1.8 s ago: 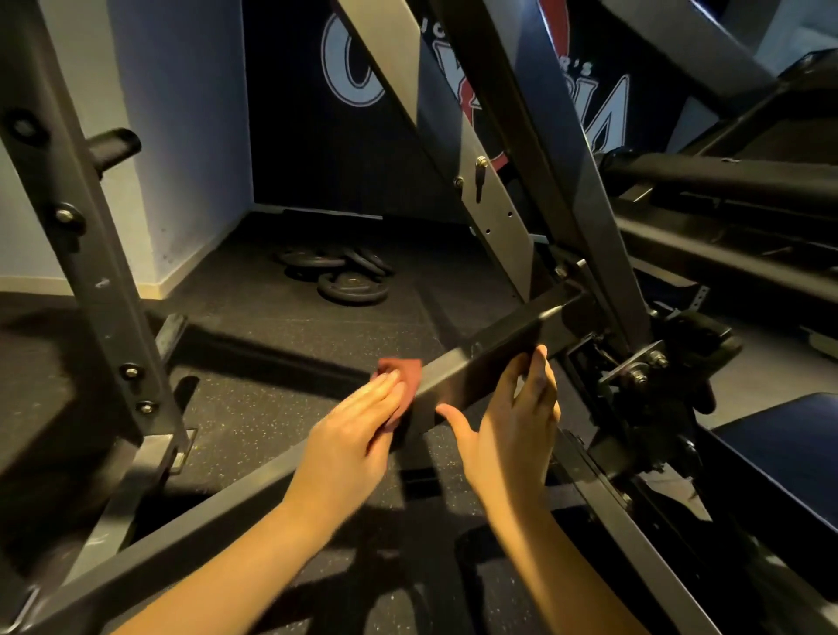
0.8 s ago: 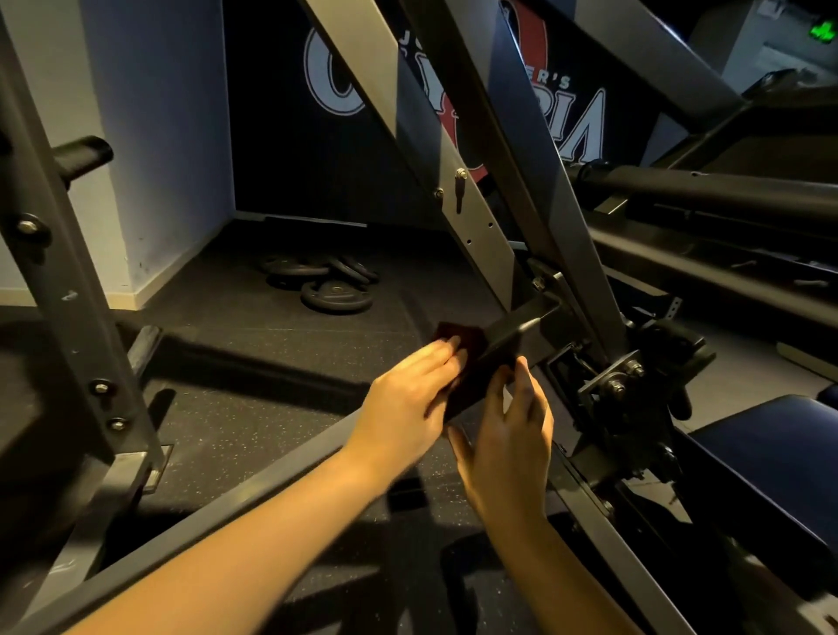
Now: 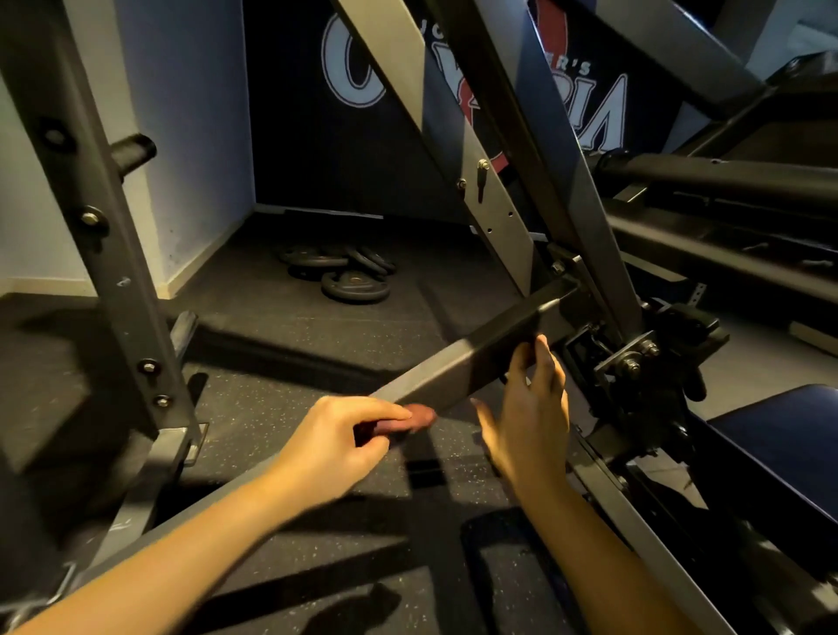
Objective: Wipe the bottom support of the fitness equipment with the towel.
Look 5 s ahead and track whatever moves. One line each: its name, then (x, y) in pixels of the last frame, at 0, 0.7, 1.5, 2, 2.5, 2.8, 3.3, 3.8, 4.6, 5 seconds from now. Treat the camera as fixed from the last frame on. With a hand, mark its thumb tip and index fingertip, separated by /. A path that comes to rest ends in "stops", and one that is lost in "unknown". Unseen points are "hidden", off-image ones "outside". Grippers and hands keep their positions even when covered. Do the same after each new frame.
small dark red towel: (406, 419) (459, 348) (443, 371) (337, 438) (285, 426) (307, 334) (376, 160) outside outside outside
left hand: (378, 440)/(409, 408) (436, 329)/(430, 293) (437, 404)/(443, 362) (324, 480)/(332, 433) (291, 454)/(278, 400) (331, 367)/(290, 289) (365, 134)/(364, 134) outside outside outside
right hand: (471, 405)/(519, 348) (482, 352)/(487, 342) (500, 361)/(503, 354) (444, 407)/(440, 406) (344, 411)/(341, 416) (310, 341)/(323, 324) (383, 102)/(381, 61) outside outside outside

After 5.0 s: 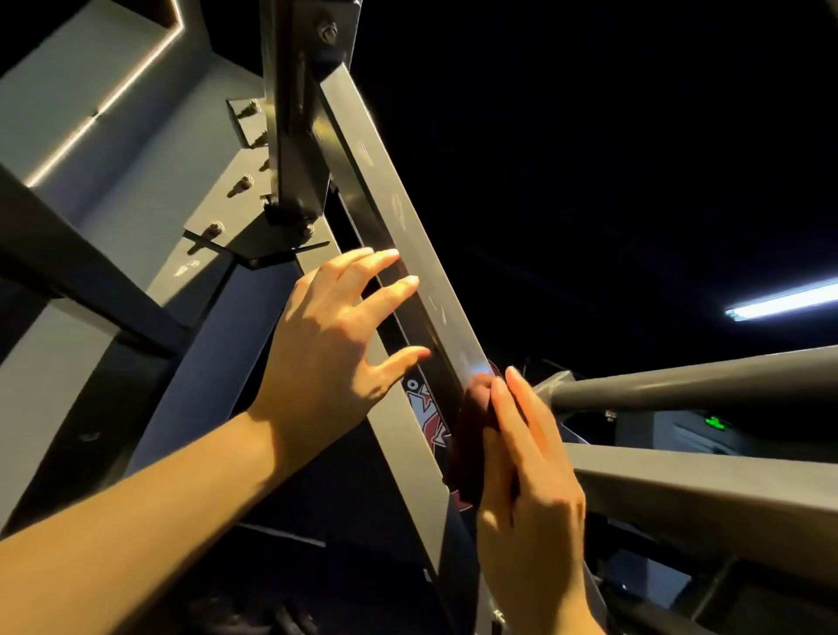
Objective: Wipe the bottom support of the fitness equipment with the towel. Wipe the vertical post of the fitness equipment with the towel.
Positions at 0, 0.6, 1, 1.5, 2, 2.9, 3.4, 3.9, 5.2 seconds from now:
small dark red towel: (475, 426) (473, 383) (475, 369) (458, 321) (407, 226) (328, 98) (407, 272) (474, 409) outside
left hand: (425, 339)/(405, 274) (414, 334)/(400, 264) (423, 310)/(377, 221) (429, 320)/(378, 230) (444, 306)/(384, 209) (442, 310)/(383, 214) (379, 300)/(355, 243) (450, 365)/(412, 308) outside
right hand: (485, 434)/(495, 376) (466, 393)/(491, 349) (465, 391)/(478, 339) (464, 345)/(461, 303) (418, 230)/(401, 209) (350, 110)/(335, 78) (431, 280)/(413, 251) (490, 423)/(478, 383) outside

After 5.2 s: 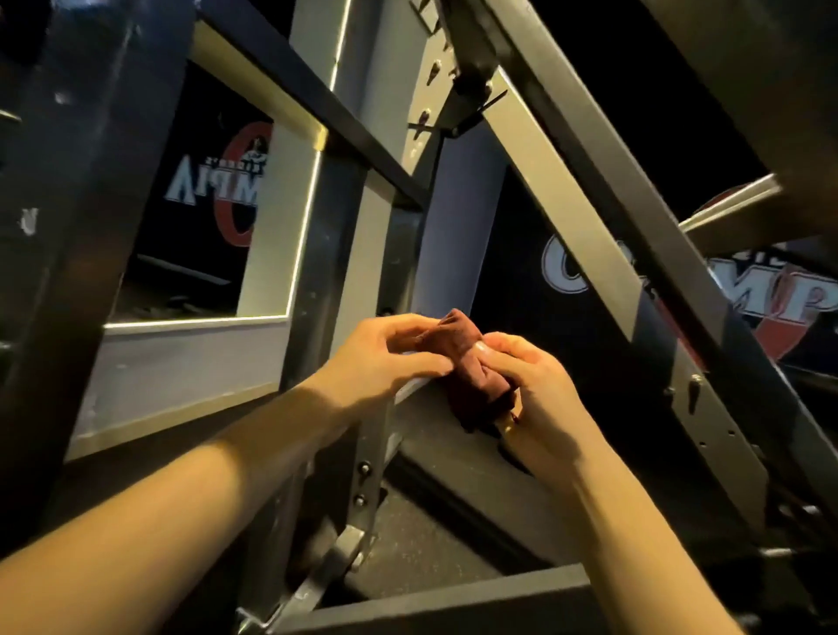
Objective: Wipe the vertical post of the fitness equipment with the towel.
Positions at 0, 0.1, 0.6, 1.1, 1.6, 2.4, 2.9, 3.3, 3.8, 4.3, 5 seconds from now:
small dark red towel: (469, 367) (439, 387) (228, 532) outside outside outside outside outside outside outside outside
left hand: (447, 364)/(455, 330) (423, 381)/(420, 361) (229, 516)/(221, 492) outside outside outside outside outside outside outside outside
right hand: (475, 348)/(465, 345) (453, 355)/(436, 370) (245, 508)/(237, 510) outside outside outside outside outside outside outside outside

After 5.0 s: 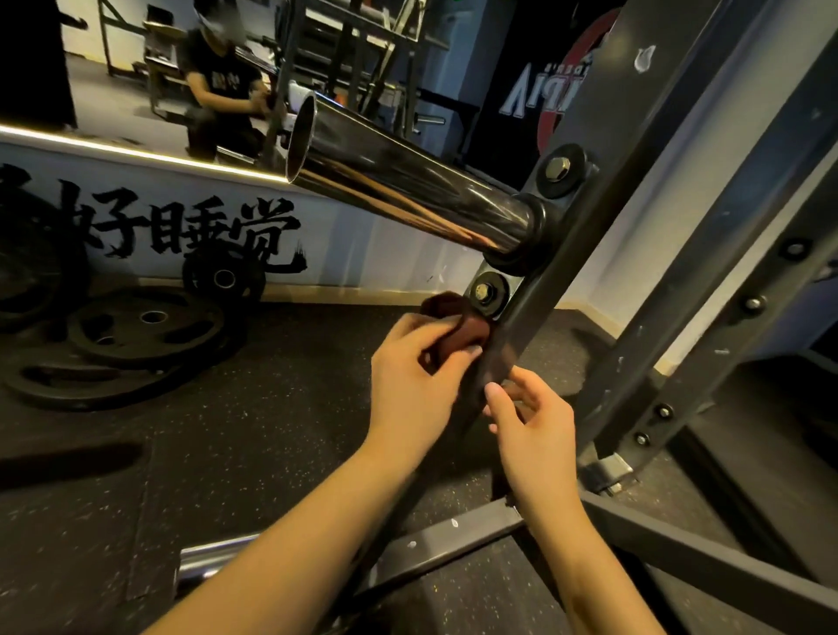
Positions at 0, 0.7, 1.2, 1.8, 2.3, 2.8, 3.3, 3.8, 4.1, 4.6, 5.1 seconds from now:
small dark red towel: (453, 330) (377, 370) outside outside outside (632, 70) (622, 54) (629, 30) outside outside (600, 56)
left hand: (470, 346)/(467, 318) (331, 322)/(372, 327) outside outside outside outside outside outside outside outside outside
right hand: (489, 383)/(495, 362) (436, 373)/(404, 387) outside/(389, 26) outside outside (637, 56)/(660, 77) (632, 43)/(663, 43) (621, 15)/(650, 28) outside outside (624, 31)/(646, 55)

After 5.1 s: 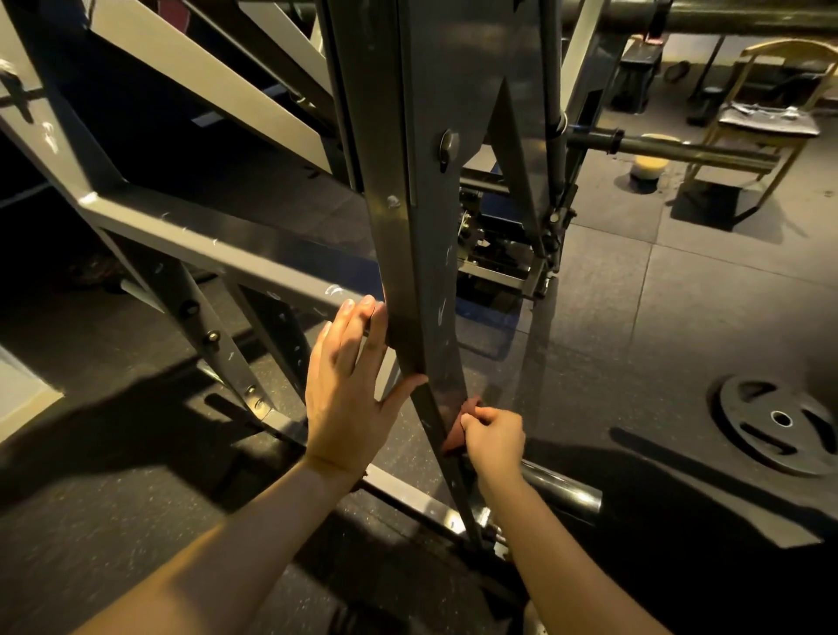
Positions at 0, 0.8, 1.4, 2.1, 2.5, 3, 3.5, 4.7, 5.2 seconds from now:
small dark red towel: (461, 426) (459, 382) (457, 306) (449, 331) (447, 368) (447, 333) (447, 300) (445, 268) (500, 34)
left hand: (417, 369)/(374, 305) (397, 357)/(376, 307) (395, 358)/(380, 309) (400, 354)/(385, 305) (399, 354)/(383, 307) (394, 362)/(382, 310) (397, 365)/(385, 311) (372, 167)/(366, 147) (360, 158)/(352, 139)
right hand: (463, 414)/(465, 403) (460, 373)/(463, 354) (464, 311)/(460, 300) (453, 328)/(450, 312) (450, 359)/(450, 339) (449, 324)/(446, 306) (449, 296)/(444, 284) (453, 265)/(446, 239) (524, 22)/outside

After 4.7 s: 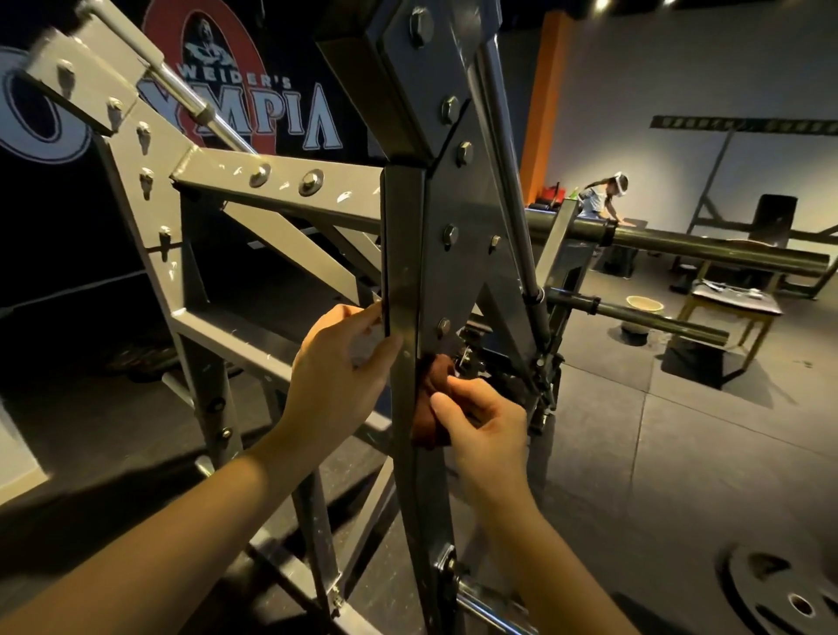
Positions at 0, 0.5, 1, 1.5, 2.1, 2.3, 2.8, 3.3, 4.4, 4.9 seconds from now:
small dark red towel: (433, 399) (472, 281) (429, 271) (403, 287) (408, 230) (394, 336) (400, 371) (400, 393) (387, 397) (384, 445)
left hand: (396, 336)/(394, 322) (390, 330)/(387, 317) (384, 302)/(388, 291) (360, 260)/(384, 203) (381, 280)/(411, 218) (386, 281)/(410, 219) (396, 300)/(408, 221) (384, 330)/(406, 302) (378, 342)/(412, 305) (375, 362)/(403, 296)
right hand: (439, 398)/(436, 381) (483, 279)/(485, 256) (442, 268)/(449, 233) (387, 291)/(399, 271) (394, 248)/(405, 226) (376, 343)/(393, 327) (389, 368)/(398, 354) (382, 392)/(395, 380) (389, 394)/(381, 380) (378, 442)/(384, 428)

